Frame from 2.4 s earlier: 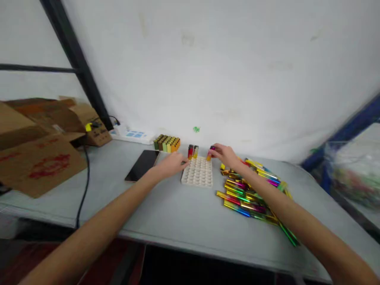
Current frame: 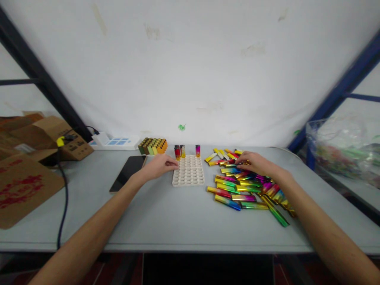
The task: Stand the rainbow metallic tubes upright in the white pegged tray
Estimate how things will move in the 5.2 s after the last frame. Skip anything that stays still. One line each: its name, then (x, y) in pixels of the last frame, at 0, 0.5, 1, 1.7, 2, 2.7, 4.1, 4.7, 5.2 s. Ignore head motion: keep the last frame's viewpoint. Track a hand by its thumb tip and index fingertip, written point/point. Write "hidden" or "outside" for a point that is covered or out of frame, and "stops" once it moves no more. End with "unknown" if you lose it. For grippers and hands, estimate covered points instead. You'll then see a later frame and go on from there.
blue-gold metallic tube: (234, 162) (230, 152) (224, 160) (231, 159) (231, 158) (195, 150) stops
gold metallic tube: hidden hidden hidden hidden hidden hidden (226, 155) (223, 154) (230, 147)
right hand: (238, 166)/(235, 167) (236, 156)/(235, 154) (225, 159)/(222, 158) (224, 157)/(232, 169) (224, 157)/(228, 166) (193, 151)/(196, 151) (231, 157)/(228, 158) (225, 158)/(230, 162) (231, 143)/(231, 145)

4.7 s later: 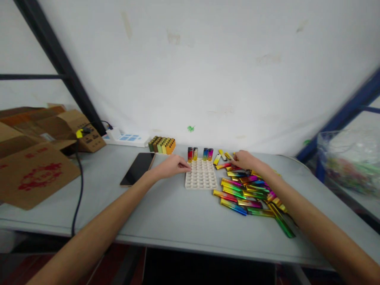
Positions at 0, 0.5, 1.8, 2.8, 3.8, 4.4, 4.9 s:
gold metallic tube: (230, 158) (238, 152) (221, 160) (195, 156) stops
right hand: (231, 162)/(236, 166) (240, 147)/(240, 149) (217, 161)/(217, 164) (195, 155)/(191, 148) (263, 160)/(262, 161) (260, 167)/(259, 166) (259, 164)/(258, 166)

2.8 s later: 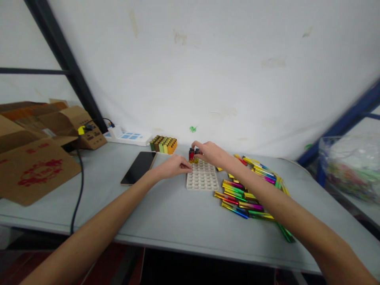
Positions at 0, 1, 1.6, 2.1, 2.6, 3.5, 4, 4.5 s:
blue-gold metallic tube: hidden hidden hidden (264, 172) (265, 173) (257, 166) (242, 171) (243, 168)
right hand: (197, 156)/(193, 149) (264, 163)/(263, 163) (261, 169)/(260, 168) (260, 166)/(259, 168) (265, 174)/(263, 173) (260, 169)/(260, 167) (242, 165)/(236, 165) (233, 166)/(236, 176)

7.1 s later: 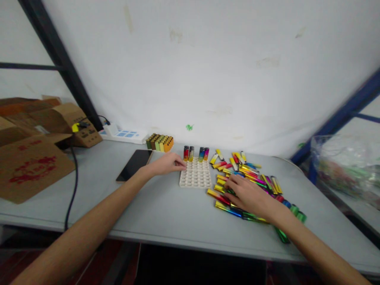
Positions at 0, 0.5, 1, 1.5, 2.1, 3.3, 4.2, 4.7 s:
green-gold metallic tube: (223, 188) (224, 168) (222, 166) (234, 166) (225, 160) (196, 153) stops
right hand: (225, 194)/(225, 190) (223, 172)/(223, 169) (220, 162)/(219, 166) (224, 162)/(234, 175) (220, 160)/(220, 165) (196, 151)/(196, 149) (227, 168)/(225, 167) (230, 173)/(228, 171)

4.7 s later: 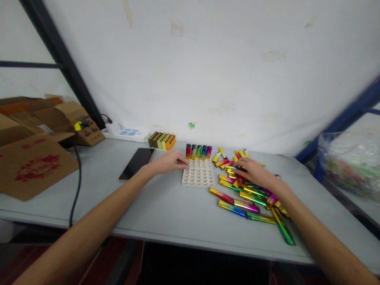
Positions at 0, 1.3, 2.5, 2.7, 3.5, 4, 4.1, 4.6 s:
blue-gold metallic tube: (236, 168) (242, 163) (205, 155) stops
right hand: (233, 172)/(231, 170) (235, 162)/(242, 173) (207, 156)/(207, 153) (206, 155)/(205, 151) (206, 156)/(205, 156) (220, 162)/(220, 162) (223, 177)/(224, 175) (220, 193)/(223, 192)

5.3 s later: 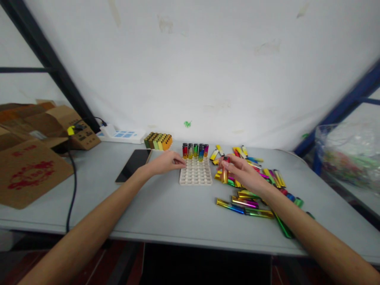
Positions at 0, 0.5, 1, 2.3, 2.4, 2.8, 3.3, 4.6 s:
red-gold metallic tube: (225, 169) (231, 165) (227, 160) (186, 153) stops
right hand: (223, 164)/(221, 167) (224, 160)/(233, 173) (221, 161)/(221, 168) (185, 154)/(183, 146) (187, 153)/(186, 145) (219, 156)/(216, 156) (226, 160)/(225, 161) (228, 151)/(234, 164)

